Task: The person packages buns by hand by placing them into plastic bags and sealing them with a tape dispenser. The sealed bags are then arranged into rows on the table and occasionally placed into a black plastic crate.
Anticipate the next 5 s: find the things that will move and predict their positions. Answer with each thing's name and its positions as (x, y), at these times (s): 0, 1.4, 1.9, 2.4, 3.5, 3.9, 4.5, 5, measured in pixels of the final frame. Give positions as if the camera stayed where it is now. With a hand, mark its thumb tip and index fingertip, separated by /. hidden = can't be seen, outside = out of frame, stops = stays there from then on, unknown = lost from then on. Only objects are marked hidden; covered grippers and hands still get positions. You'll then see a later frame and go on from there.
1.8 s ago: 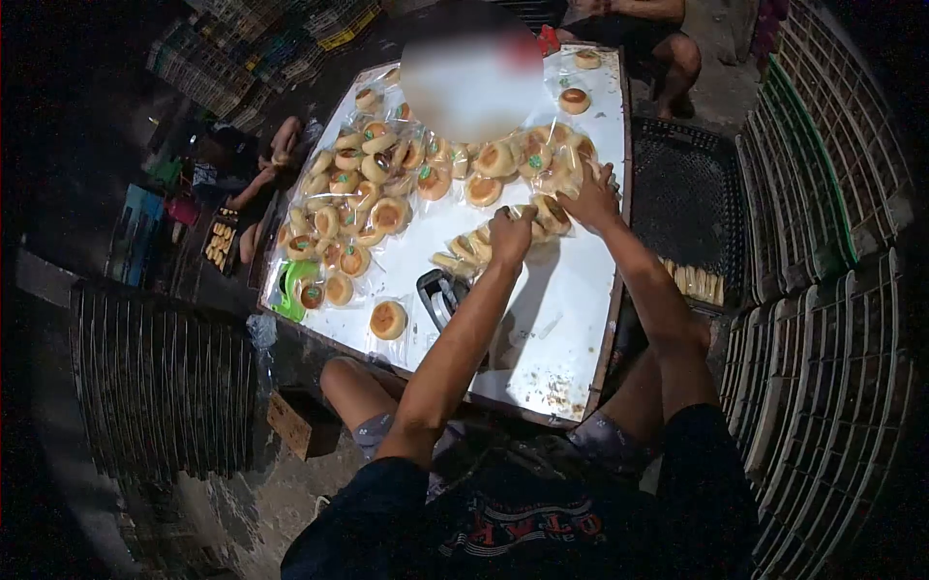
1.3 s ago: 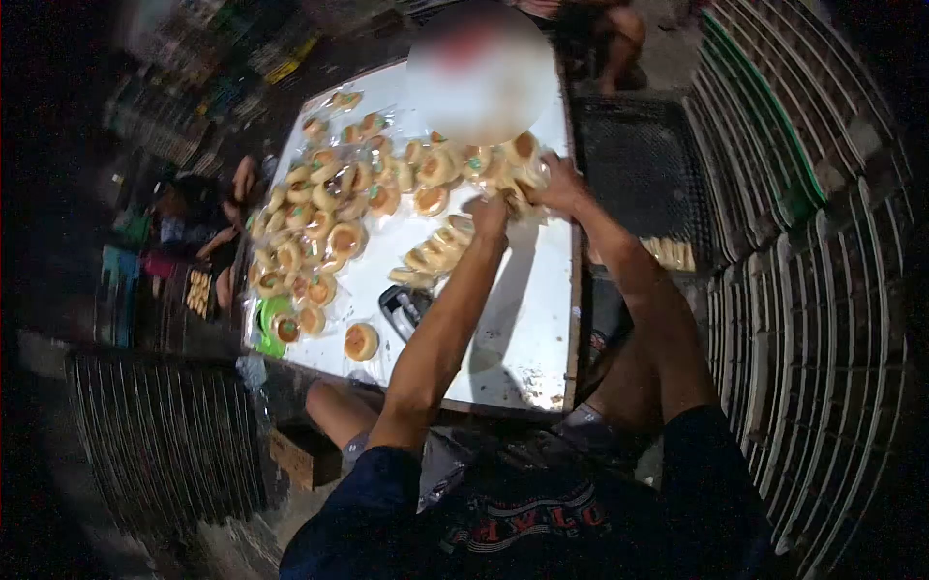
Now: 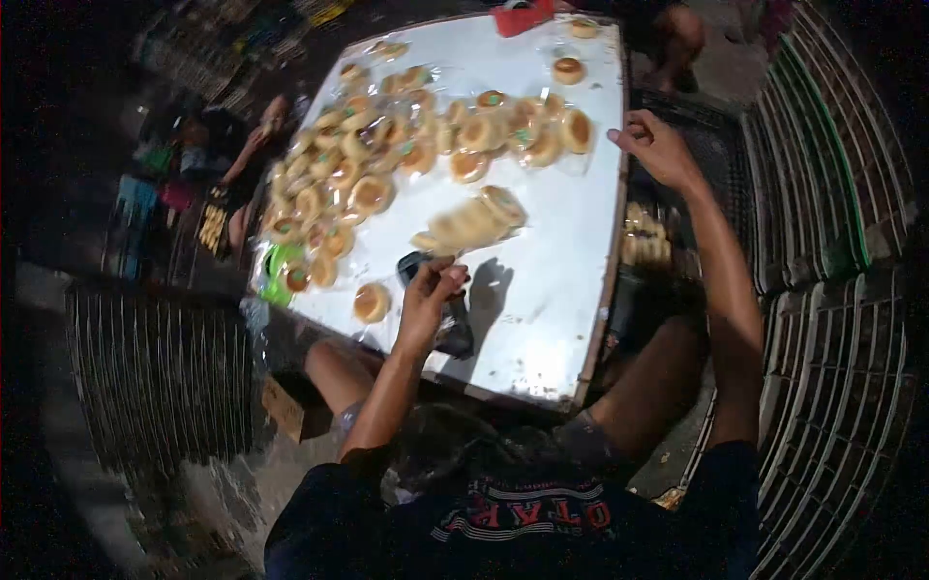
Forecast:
bunch of sealed bagged buns: (472, 223) (701, 164) (703, 232) hidden (707, 236) stops
heap of bagged buns: (337, 162) (337, 162) (337, 162) (337, 162) (358, 162) (382, 145) (452, 161) (450, 165)
left hand: (456, 273)/(455, 261) (696, 149)/(671, 136) (661, 229)/(656, 219) (348, 324)/(352, 304) (268, 166)/(275, 175) (294, 150)/(290, 152) (383, 152)/(395, 150) (388, 187)/(371, 158)
right hand: (611, 134)/(627, 118) (716, 153)/(744, 149) (720, 235)/(719, 226) (524, 181)/(542, 159) (459, 238)/(492, 199) (461, 238)/(489, 197) (476, 232)/(499, 208) (651, 191)/(660, 195)

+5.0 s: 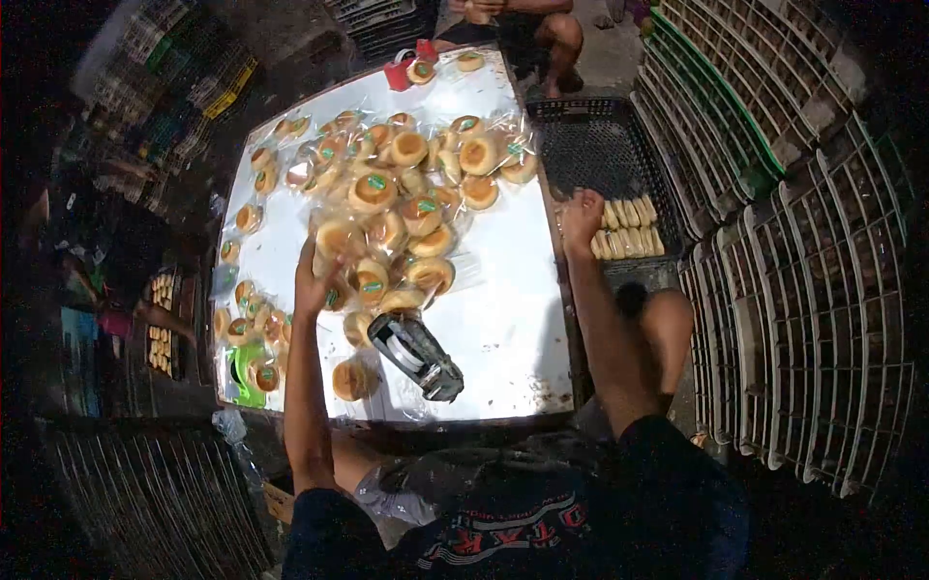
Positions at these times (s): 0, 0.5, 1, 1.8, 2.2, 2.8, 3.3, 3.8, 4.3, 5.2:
bagged round bun with green sticker: hidden hidden (514, 294) (481, 432) (470, 439) (465, 441) (464, 444) (441, 430) (425, 432) (440, 338)
left hand: (338, 258)/(313, 235) (390, 404)/(364, 382) (500, 370)/(445, 331) (428, 423)/(447, 426) (422, 437)/(441, 421) (452, 444)/(451, 439) (432, 433)/(433, 437) (399, 450)/(408, 426) (410, 450)/(403, 422) (358, 411)/(342, 412)
right hand: (574, 190)/(583, 191) (546, 197)/(545, 186) (534, 278)/(521, 286) (468, 400)/(484, 408) (457, 444)/(449, 412) (447, 435)/(442, 424) (438, 436)/(451, 433) (426, 434)/(425, 412) (456, 399)/(470, 391) (440, 367)/(444, 346)

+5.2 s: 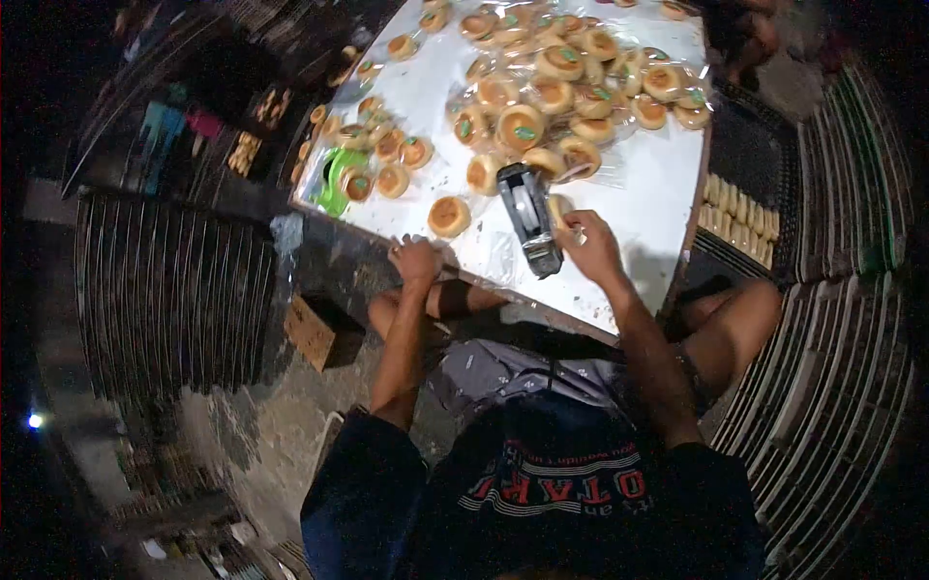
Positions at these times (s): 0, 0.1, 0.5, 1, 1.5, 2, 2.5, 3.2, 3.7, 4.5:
bagged round bun with green sticker: (449, 216) (446, 221) (532, 275) (513, 284) (523, 292) (541, 310) (506, 296) (490, 276) (524, 300) (573, 205)
bagged round bun with green sticker: (483, 174) (483, 174) (483, 174) (483, 174) (483, 174) (483, 174) (483, 174) (483, 174) (483, 174) (506, 273)
left hand: (440, 250)/(423, 245) (442, 231)/(435, 220) (513, 259)/(514, 246) (475, 245)/(497, 242) (532, 283)/(520, 257) (530, 267)/(531, 272) (500, 265)/(484, 249) (502, 279)/(498, 251) (496, 267)/(528, 277) (440, 234)/(475, 223)
right hand: (559, 235)/(570, 218) (555, 247)/(573, 216) (525, 290)/(541, 245) (536, 255)/(541, 249) (534, 250)/(519, 242) (545, 283)/(549, 276) (511, 294)/(520, 266) (552, 262)/(567, 265) (525, 308)/(534, 259) (506, 291)/(519, 239)

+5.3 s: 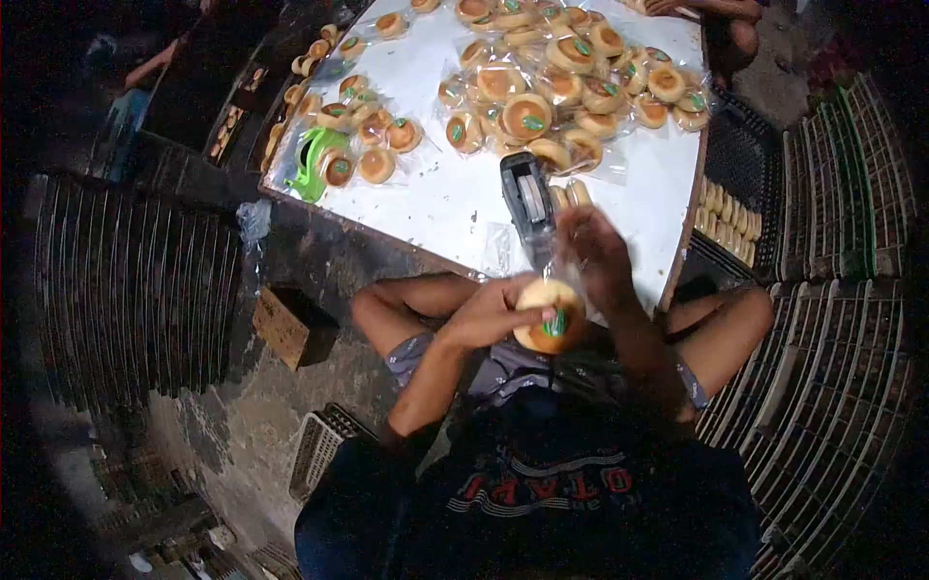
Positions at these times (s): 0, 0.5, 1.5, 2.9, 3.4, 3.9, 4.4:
bagged round bun with green sticker: (549, 315) (543, 281) (546, 297) (505, 271) (546, 272) (613, 194) (602, 203)
bagged round bun with green sticker: (525, 117) (525, 117) (525, 117) (525, 117) (525, 117) (529, 116) (553, 233)
left hand: (553, 309)/(560, 289) (516, 234)/(535, 232) (557, 276)/(552, 274) (495, 263)/(500, 246) (562, 300)/(555, 257) (545, 129)/(515, 117) (579, 246)/(562, 213)
right hand: (558, 235)/(560, 227) (567, 253)/(603, 206) (582, 257)/(580, 236) (533, 254)/(545, 256) (557, 287)/(576, 276) (615, 210)/(634, 190) (612, 242)/(613, 220)

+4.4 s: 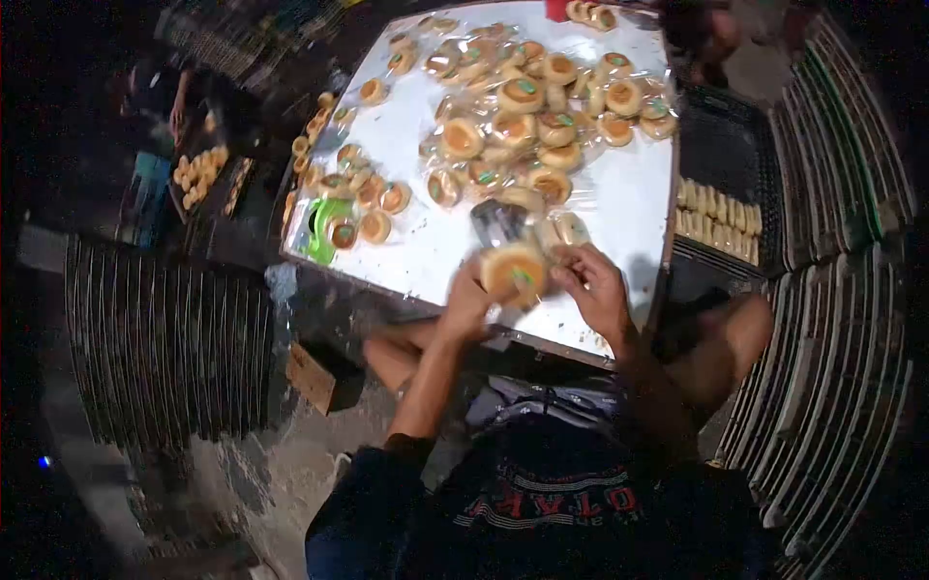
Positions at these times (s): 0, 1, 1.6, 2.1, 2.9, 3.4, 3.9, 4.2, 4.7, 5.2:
bagged round bun with green sticker: (514, 273) (508, 332) (521, 338) (494, 305) (491, 311) (559, 237) (577, 231) (586, 229) stops
bagged round bun with green sticker: (520, 200) (520, 200) (520, 200) (520, 200) (520, 200) (520, 200) (561, 227) (529, 308) (512, 363) (496, 320)
left hand: (523, 284)/(509, 255) (509, 313)/(508, 311) (510, 306)/(509, 312) (471, 301)/(483, 286) (505, 330)/(500, 292) (486, 251)/(483, 238) (536, 246)/(553, 225) (535, 324)/(525, 296) (524, 361)/(535, 341) (463, 278)/(490, 274)
right hand: (555, 275)/(557, 253) (516, 285)/(509, 256) (523, 302)/(540, 302) (486, 314)/(498, 280) (487, 334)/(509, 326) (558, 242)/(578, 216) (596, 243)/(582, 241) (532, 298)/(535, 275) (513, 305)/(522, 297) (522, 281)/(531, 243)

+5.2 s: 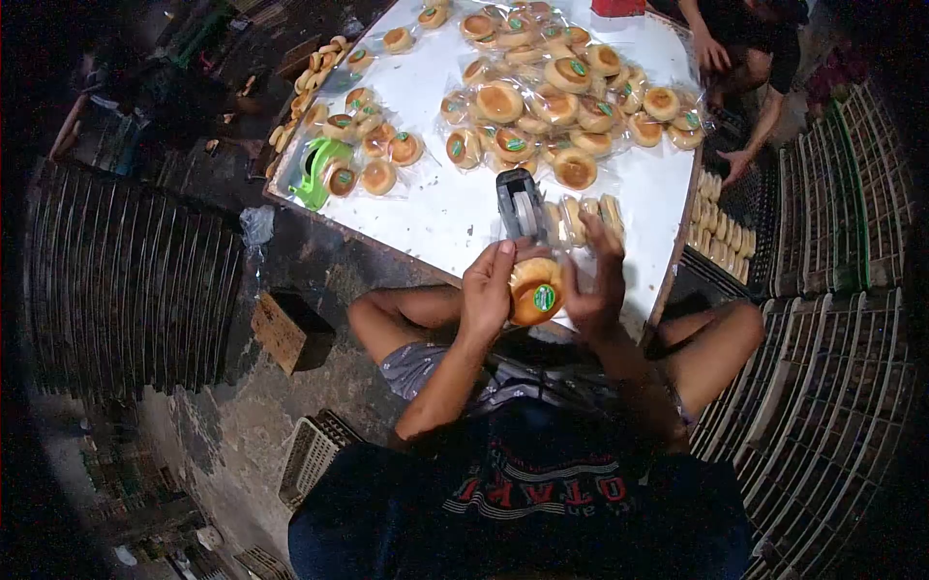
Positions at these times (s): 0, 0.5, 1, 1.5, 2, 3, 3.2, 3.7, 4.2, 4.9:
bagged round bun with green sticker: (534, 291) (562, 300) (566, 319) (526, 285) (489, 278) (630, 219) stops
bagged round bun with green sticker: (573, 170) (573, 170) (573, 170) (573, 170) (573, 170) (573, 170) (573, 170) (589, 176) (560, 292) (541, 291)
left hand: (508, 242)/(532, 242) (567, 286)/(561, 278) (556, 278)/(555, 284) (513, 265)/(512, 248) (492, 275)/(492, 257) (578, 141)/(553, 112) (563, 133)/(554, 110) (593, 184)/(566, 156) (576, 304)/(560, 271) (519, 252)/(535, 252)
right hand: (569, 255)/(594, 218) (588, 266)/(582, 246) (575, 282)/(577, 281) (520, 290)/(540, 257) (545, 274)/(557, 275) (627, 228)/(641, 211) (619, 238)/(641, 220) (613, 237)/(634, 221) (574, 277)/(574, 251) (574, 254)/(575, 263)

